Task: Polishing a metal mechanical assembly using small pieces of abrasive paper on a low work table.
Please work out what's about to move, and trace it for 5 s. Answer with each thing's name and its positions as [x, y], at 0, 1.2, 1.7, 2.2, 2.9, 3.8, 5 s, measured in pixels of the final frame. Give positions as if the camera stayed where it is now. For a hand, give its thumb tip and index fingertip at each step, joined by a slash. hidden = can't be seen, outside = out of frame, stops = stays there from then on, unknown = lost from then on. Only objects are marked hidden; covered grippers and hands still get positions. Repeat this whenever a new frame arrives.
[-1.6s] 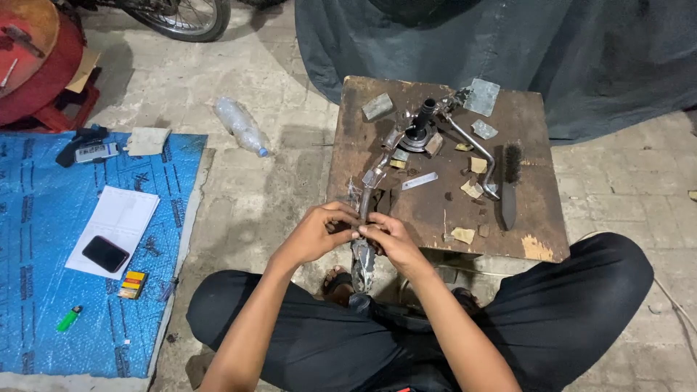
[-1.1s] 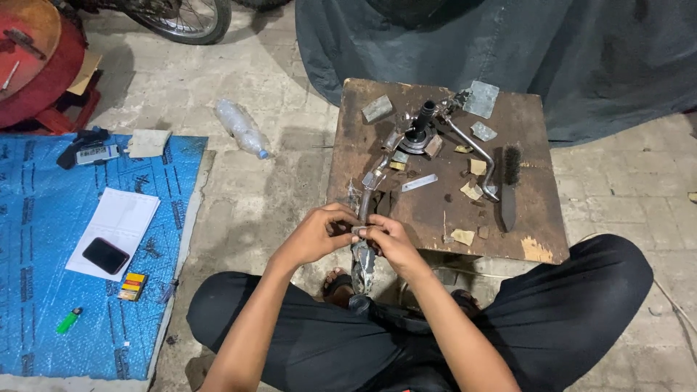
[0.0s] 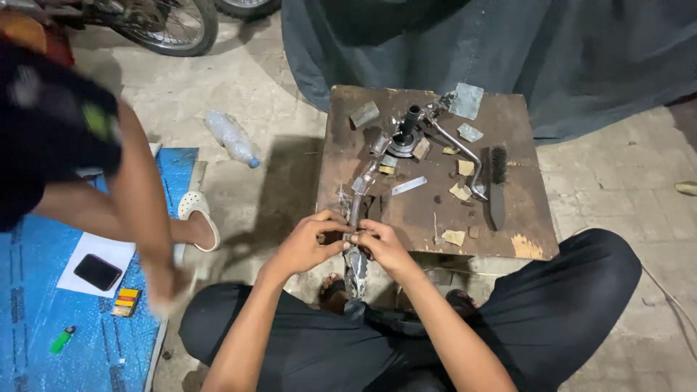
left hand: [346, 249]/[352, 233] [348, 245]/[356, 234] [346, 244]/[351, 236] [342, 250]/[347, 235] [336, 253]/[343, 235] [331, 250]/[337, 234] [331, 244]/[338, 239]
right hand: [352, 235]/[355, 230] [345, 245]/[349, 233] [346, 244]/[348, 235] [345, 250]/[350, 241] [344, 245]/[346, 238] [347, 249]/[354, 235] [343, 243]/[349, 232]

